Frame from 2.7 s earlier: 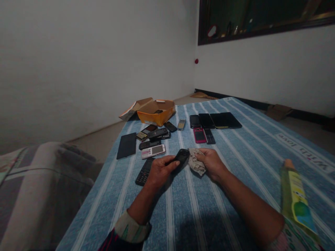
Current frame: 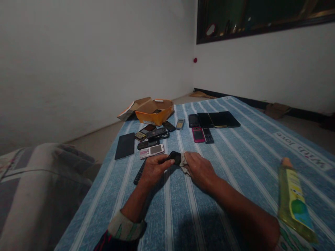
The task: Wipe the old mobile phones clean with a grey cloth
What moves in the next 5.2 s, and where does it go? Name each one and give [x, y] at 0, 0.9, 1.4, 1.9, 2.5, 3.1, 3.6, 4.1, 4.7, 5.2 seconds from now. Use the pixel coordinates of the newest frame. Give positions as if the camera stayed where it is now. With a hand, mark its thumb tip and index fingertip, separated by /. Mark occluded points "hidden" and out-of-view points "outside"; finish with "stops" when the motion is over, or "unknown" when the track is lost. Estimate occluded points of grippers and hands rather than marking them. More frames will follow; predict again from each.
grey cloth: [184, 164] [184, 160] [187, 159] [189, 158] [185, 155] [184, 160] [183, 159] [193, 153] [183, 155] [188, 162]
black keypad phone with grey screen: [174, 159] [173, 156] [178, 161] [182, 164] [183, 165] [181, 166] [180, 166] [185, 162] [180, 165] [181, 163]
left hand: [174, 161]/[175, 162] [172, 158]/[171, 158] [175, 162]/[176, 163] [177, 166]/[177, 168] [178, 167]/[178, 168] [178, 168]/[178, 169] [179, 168]/[177, 170] [178, 167]/[177, 168] [176, 165]/[176, 169] [175, 164]/[175, 171]
right hand: [187, 164]/[181, 157] [187, 165]/[183, 154] [193, 160]/[186, 155] [197, 161]/[188, 159] [191, 155]/[185, 152] [186, 164]/[181, 164] [187, 159]/[182, 160] [197, 154]/[191, 155] [189, 159]/[183, 155] [193, 172]/[186, 165]

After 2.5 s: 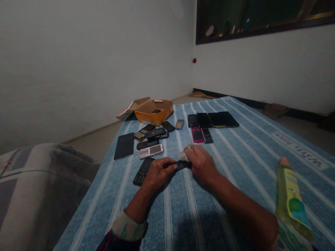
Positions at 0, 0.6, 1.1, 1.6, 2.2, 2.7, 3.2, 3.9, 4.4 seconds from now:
grey cloth: [184, 155] [183, 160] [183, 159] [193, 153] [182, 155] [187, 162] [178, 161] [181, 166] [180, 165]
black keypad phone with grey screen: [182, 165] [181, 166] [178, 167] [185, 163] [179, 162] [178, 160] [169, 167] [174, 157] [171, 156]
left hand: [178, 167]/[177, 168] [178, 167]/[177, 169] [178, 168]/[177, 169] [178, 166]/[176, 168] [176, 165]/[175, 169] [174, 164]/[174, 171] [173, 165]/[175, 171] [173, 166]/[175, 165] [173, 172]/[175, 163]
right hand: [191, 155]/[185, 152] [186, 164]/[181, 164] [187, 159]/[182, 160] [197, 154]/[190, 155] [188, 158]/[182, 155] [192, 172]/[185, 165] [182, 169]/[176, 163] [187, 173]/[179, 167] [186, 171]/[177, 165]

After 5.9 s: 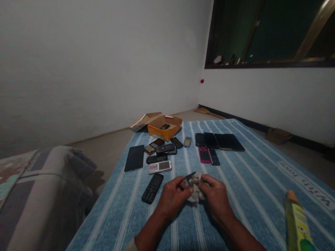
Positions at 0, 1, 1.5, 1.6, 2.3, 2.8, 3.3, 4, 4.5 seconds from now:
grey cloth: [195, 190] [194, 192] [193, 190] [194, 190] [198, 183] [198, 183] [194, 190] [197, 206] [192, 210]
left hand: [191, 189]/[190, 182] [190, 190]/[191, 191] [187, 187]/[187, 179] [187, 187]/[186, 178] [181, 196]/[184, 194] [176, 184]/[174, 183] [187, 185]/[185, 188] [166, 206]/[168, 209] [161, 214]/[164, 223]
right hand: [196, 184]/[192, 179] [194, 185]/[192, 182] [197, 182]/[194, 181] [198, 181]/[194, 180] [213, 170]/[210, 170] [213, 170]/[210, 172] [206, 179]/[201, 183] [218, 182]/[214, 185] [212, 186]/[207, 187]

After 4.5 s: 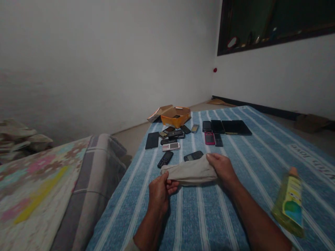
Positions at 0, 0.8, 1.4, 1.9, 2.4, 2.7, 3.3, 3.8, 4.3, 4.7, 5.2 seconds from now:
grey cloth: [191, 172] [186, 182] [183, 188] [184, 185] [184, 178] [182, 175] [178, 167] [177, 172] [175, 172] [175, 174] [180, 175]
left hand: [169, 173]/[170, 178] [168, 180]/[163, 179] [189, 207]/[185, 174] [183, 187]/[184, 180] [174, 173]/[177, 170] [174, 173]/[182, 173] [173, 173]/[174, 168] [170, 171]/[172, 164] [169, 171]/[168, 176] [172, 171]/[172, 176] [176, 172]/[177, 176]
right hand: [206, 156]/[205, 159] [210, 184]/[209, 187] [195, 190]/[193, 197] [187, 174]/[184, 175] [188, 166]/[187, 158] [189, 164]/[189, 158] [189, 163]/[186, 160] [186, 167]/[184, 164] [186, 174]/[184, 166] [179, 177]/[176, 174] [185, 167]/[183, 172]

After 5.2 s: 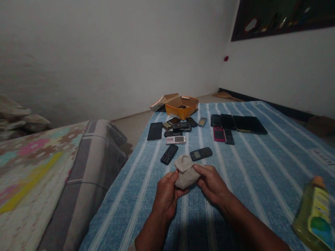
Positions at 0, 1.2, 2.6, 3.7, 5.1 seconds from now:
left hand: [183, 170]/[183, 174] [182, 172]/[175, 174] [183, 170]/[182, 168] [183, 170]/[182, 169] [189, 174]/[185, 173]
right hand: [193, 165]/[190, 170] [193, 168]/[194, 164] [190, 173]/[188, 168] [186, 181]/[183, 166] [189, 176]/[191, 186]

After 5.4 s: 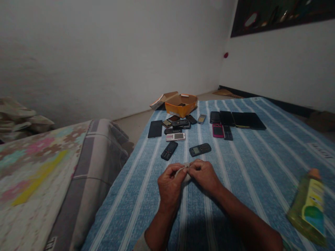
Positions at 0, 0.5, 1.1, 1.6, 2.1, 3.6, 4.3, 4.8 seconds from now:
grey cloth: [184, 172] [189, 167] [188, 164] [204, 154] [196, 149] [207, 144] [194, 149] [196, 148]
left hand: [187, 170]/[185, 171] [189, 168]/[182, 160] [191, 164]/[190, 163] [193, 163]/[193, 159] [191, 159]/[191, 150] [194, 155]/[192, 148] stops
right hand: [188, 170]/[190, 175] [190, 165]/[190, 165] [190, 161]/[189, 163] [204, 153]/[202, 151] [202, 150]/[196, 149] [214, 146]/[205, 142] [201, 152]/[195, 154] [201, 151]/[195, 152]

